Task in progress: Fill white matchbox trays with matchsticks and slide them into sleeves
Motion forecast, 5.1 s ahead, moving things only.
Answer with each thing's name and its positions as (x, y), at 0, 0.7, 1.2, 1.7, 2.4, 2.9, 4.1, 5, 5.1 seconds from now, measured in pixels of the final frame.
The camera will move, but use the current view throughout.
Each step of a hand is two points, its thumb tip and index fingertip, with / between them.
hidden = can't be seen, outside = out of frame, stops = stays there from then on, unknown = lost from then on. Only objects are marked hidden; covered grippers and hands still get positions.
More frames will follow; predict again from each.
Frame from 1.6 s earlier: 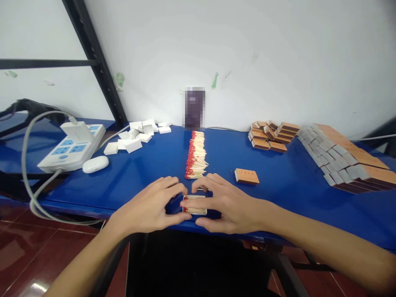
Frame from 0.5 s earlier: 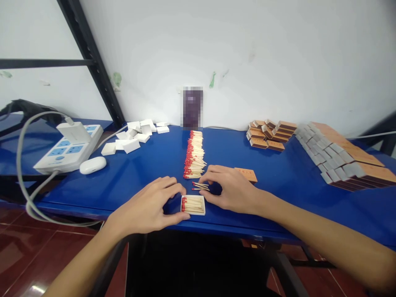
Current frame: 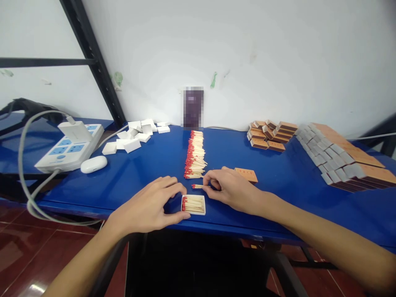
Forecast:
small bunch of red-tipped matchsticks: (200, 186) (193, 203) (193, 203) hidden hidden hidden hidden hidden hidden
left hand: (190, 213)/(183, 202) (190, 214)/(183, 202) (191, 214)/(183, 202) (189, 213)/(182, 202) (189, 215)/(185, 200) (189, 215)/(186, 200) (189, 215)/(192, 182) (190, 215)/(191, 192) (190, 215)/(191, 192)
right hand: (206, 187)/(209, 191) (200, 207)/(204, 210) (199, 205)/(201, 209) (202, 217)/(194, 214) (200, 211)/(193, 206) (203, 182)/(201, 182) (201, 184)/(196, 179) stops

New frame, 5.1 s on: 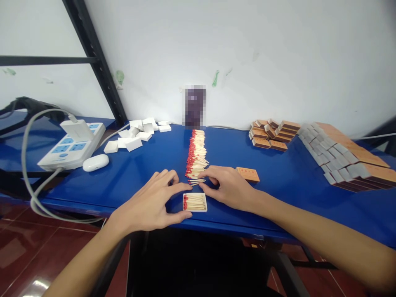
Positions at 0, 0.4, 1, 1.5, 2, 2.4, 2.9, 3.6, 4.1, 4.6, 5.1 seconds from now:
left hand: (191, 213)/(192, 190) (191, 214)/(192, 184) (191, 214)/(192, 179) (192, 213)/(190, 180) (191, 213)/(193, 177) (191, 213)/(190, 179) (192, 214)/(192, 181) (192, 212)/(192, 177) (192, 213)/(193, 179) (192, 214)/(193, 181) (191, 213)/(192, 183)
right hand: (203, 183)/(198, 180) (203, 183)/(199, 179) (203, 183)/(200, 181) (203, 184)/(204, 188) (205, 182)/(199, 180) (206, 178)/(202, 181) (205, 181)/(203, 185) (206, 181)/(201, 183) (205, 183)/(196, 180) (204, 184)/(195, 184) (205, 182)/(202, 186)

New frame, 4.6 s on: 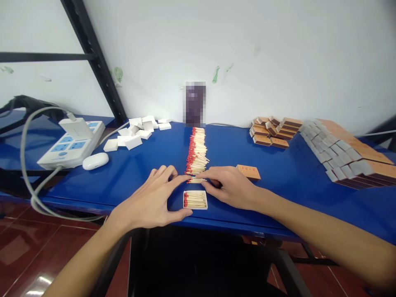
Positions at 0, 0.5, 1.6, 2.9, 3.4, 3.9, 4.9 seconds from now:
small bunch of red-tipped matchsticks: (196, 180) (196, 181) (202, 185) (197, 192) (195, 197) hidden hidden
left hand: (192, 212)/(193, 179) (191, 211)/(193, 181) (191, 213)/(186, 197) (192, 213)/(186, 196) (188, 212)/(188, 198) (188, 209)/(193, 205) (188, 209)/(193, 198)
right hand: (204, 182)/(195, 182) (205, 180)/(202, 184) (204, 184)/(208, 187) (204, 195)/(208, 197) (202, 202)/(204, 203) (201, 194)/(205, 198) (204, 189)/(204, 192)

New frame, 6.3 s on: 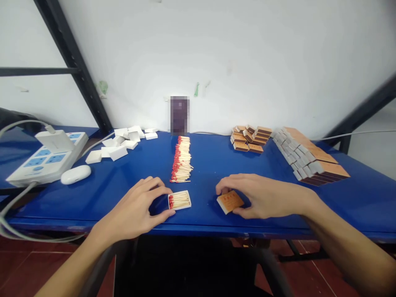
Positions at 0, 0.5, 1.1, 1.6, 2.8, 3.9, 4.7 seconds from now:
white matchbox tray: (179, 200) (179, 202) (178, 205) (184, 221) hidden hidden hidden
orange matchbox sleeve: (230, 201) (197, 201) (190, 201) (194, 218) (318, 188) stops
white matchbox tray: hidden hidden hidden hidden hidden (171, 186) (170, 201)
left hand: (175, 209)/(173, 196) (175, 214)/(174, 201) (175, 218)/(175, 204) (175, 236)/(169, 206) (166, 190)/(165, 185) (165, 173)/(167, 176) (156, 195)/(163, 192)
right hand: (240, 209)/(222, 199) (198, 212)/(195, 198) (191, 213)/(191, 202) (198, 227)/(187, 217) (301, 180)/(297, 180) (214, 174)/(208, 171) (186, 183)/(186, 184)

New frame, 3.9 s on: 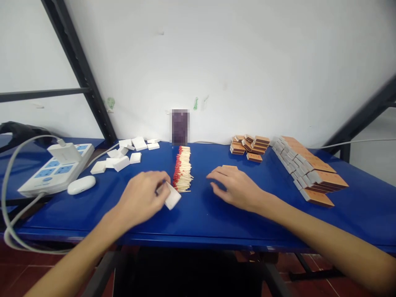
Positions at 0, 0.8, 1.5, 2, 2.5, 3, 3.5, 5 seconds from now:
white matchbox tray: (171, 196) (170, 211) (170, 211) (175, 216) (176, 215) (176, 217) stops
small bunch of red-tipped matchsticks: hidden hidden (180, 193) (180, 198) (180, 199) stops
left hand: (165, 183)/(168, 186) (156, 205)/(164, 202) (157, 203)/(167, 202) (171, 224)/(168, 211) (171, 227)/(170, 208) (173, 229)/(171, 212) (175, 234)/(172, 215) (176, 231)/(174, 206)
right hand: (213, 184)/(207, 180) (186, 193)/(186, 194) (185, 194)/(183, 195) (185, 198)/(185, 201) (185, 200)/(186, 205) (189, 200)/(188, 204) (190, 200)/(191, 204) (189, 197)/(188, 202)

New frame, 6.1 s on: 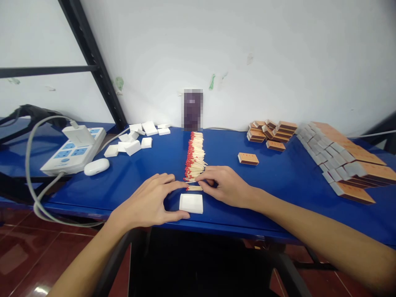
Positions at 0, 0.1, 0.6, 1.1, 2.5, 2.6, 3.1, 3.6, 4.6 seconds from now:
left hand: (189, 215)/(189, 187) (188, 215)/(188, 187) (189, 215)/(188, 187) (189, 216)/(188, 186) (190, 217)/(189, 189) (190, 217)/(188, 190) (189, 216)/(187, 182) (188, 216)/(185, 179) (189, 216)/(187, 182)

